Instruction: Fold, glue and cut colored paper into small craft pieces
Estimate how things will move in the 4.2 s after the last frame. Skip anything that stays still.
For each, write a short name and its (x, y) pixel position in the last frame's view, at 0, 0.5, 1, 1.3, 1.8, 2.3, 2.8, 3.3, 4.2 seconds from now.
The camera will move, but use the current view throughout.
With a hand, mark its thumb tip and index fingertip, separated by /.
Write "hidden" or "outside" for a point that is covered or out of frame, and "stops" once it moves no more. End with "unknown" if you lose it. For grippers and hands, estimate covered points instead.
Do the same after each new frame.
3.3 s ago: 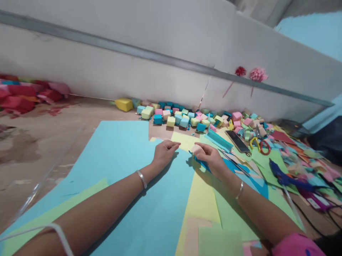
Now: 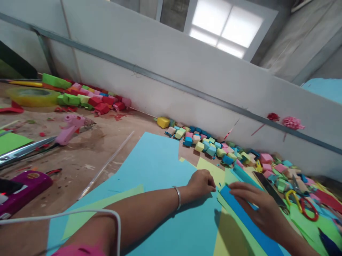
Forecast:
left hand: (216, 192)/(215, 190) (214, 181)/(212, 186) (220, 183)/(208, 189) (236, 202)/(226, 205) outside (257, 252)/(257, 226) outside/(260, 241) outside/(256, 243) (233, 199)/(228, 190)
right hand: (238, 195)/(230, 192) (227, 223)/(223, 224) (220, 221)/(214, 222) (235, 209)/(230, 208) (232, 204)/(228, 204) (245, 219)/(244, 203) (242, 219)/(236, 220) (242, 221)/(238, 224) outside

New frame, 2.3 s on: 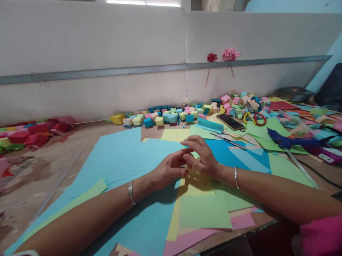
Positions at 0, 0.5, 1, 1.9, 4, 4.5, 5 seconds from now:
light green paper strip: (61, 211) (61, 211) (61, 211) (61, 211) (87, 216) (92, 218) outside
left hand: (190, 173)/(196, 156) (194, 184)/(201, 165) (191, 177)/(197, 168) (182, 148)/(182, 144) (71, 230)/(81, 213) (72, 232)/(77, 226) outside
right hand: (186, 156)/(181, 146) (186, 158)/(182, 161) (185, 159)/(186, 163) (286, 226)/(302, 234) (245, 205)/(246, 206) (255, 198)/(254, 199) (162, 187)/(158, 185)

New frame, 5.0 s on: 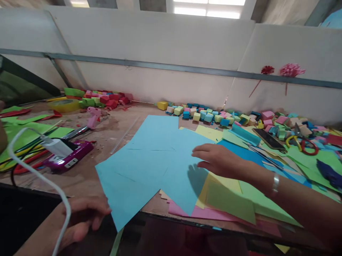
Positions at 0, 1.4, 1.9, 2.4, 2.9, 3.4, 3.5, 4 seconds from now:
light blue paper sheet: (174, 166) hidden hidden (287, 46) (196, 163) (194, 160) (196, 156) (209, 143)
left hand: (89, 222)/(108, 214) (151, 200)/(158, 180) (131, 198)/(139, 175) (170, 121)/(171, 119) (189, 123)/(186, 132) (200, 137)/(197, 133) (200, 135)/(197, 131) (198, 129)/(198, 128)

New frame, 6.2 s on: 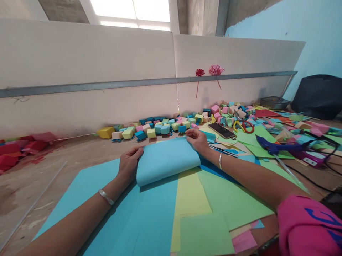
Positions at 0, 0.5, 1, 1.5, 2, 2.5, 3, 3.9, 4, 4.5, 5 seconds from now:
light blue paper sheet: (167, 160) (169, 160) (171, 160) (173, 170) (170, 195) (168, 192) (165, 182) (167, 161) (163, 159) (164, 154) (162, 153)
left hand: (147, 149)/(146, 149) (147, 150)/(148, 147) (148, 151)/(149, 148) (146, 162)/(149, 160) (162, 166)/(161, 167) (166, 170)/(164, 175) (162, 161)/(160, 165) (152, 153)/(152, 153) (150, 152)/(150, 152) (151, 151)/(151, 153) (149, 150)/(148, 152)
right hand: (186, 138)/(186, 134) (188, 138)/(186, 136) (187, 140)/(186, 140) (188, 148)/(184, 148) (178, 153)/(174, 149) (177, 154)/(176, 150) (179, 160)/(179, 156) (172, 154)/(175, 147) (174, 152)/(176, 146) (177, 149)/(181, 143) (174, 151)/(180, 152)

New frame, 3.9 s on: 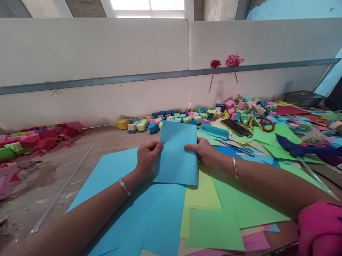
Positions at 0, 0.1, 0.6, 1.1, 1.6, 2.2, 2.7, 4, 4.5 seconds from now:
light blue paper sheet: (177, 154) (174, 151) (175, 147) (173, 145) (170, 142) (167, 140) (175, 150) (177, 157) (178, 157)
left hand: (164, 145)/(164, 145) (162, 143)/(162, 144) (163, 142)/(162, 145) (161, 141)/(160, 143) (158, 139)/(157, 141) (155, 139)/(154, 141) (163, 143)/(162, 145) (168, 148)/(166, 150) (166, 146)/(163, 150)
right hand: (183, 147)/(186, 140) (185, 145)/(187, 140) (187, 142)/(192, 137) (184, 144)/(190, 146) (181, 150)/(188, 152) (181, 158)/(186, 156) (185, 139)/(190, 143) (195, 130)/(199, 135) (191, 136)/(198, 142)

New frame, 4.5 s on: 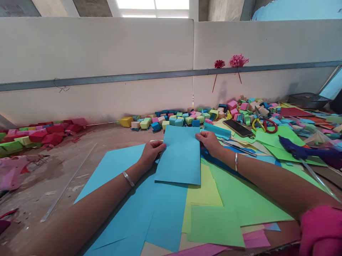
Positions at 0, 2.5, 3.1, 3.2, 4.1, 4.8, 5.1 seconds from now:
light blue paper sheet: (180, 155) (165, 148) (173, 143) (172, 145) (170, 162) (169, 164) (180, 148)
left hand: (169, 144)/(165, 147) (140, 128)/(153, 135) (161, 144)/(160, 131) (161, 145)/(160, 132) (164, 147)/(165, 140) (156, 194)/(157, 189) (150, 189)/(146, 189)
right hand: (194, 135)/(200, 141) (189, 141)/(194, 147) (187, 144)/(192, 148) (186, 147)/(192, 152) (182, 176)/(182, 177) (188, 162)/(189, 167) (195, 154)/(190, 154)

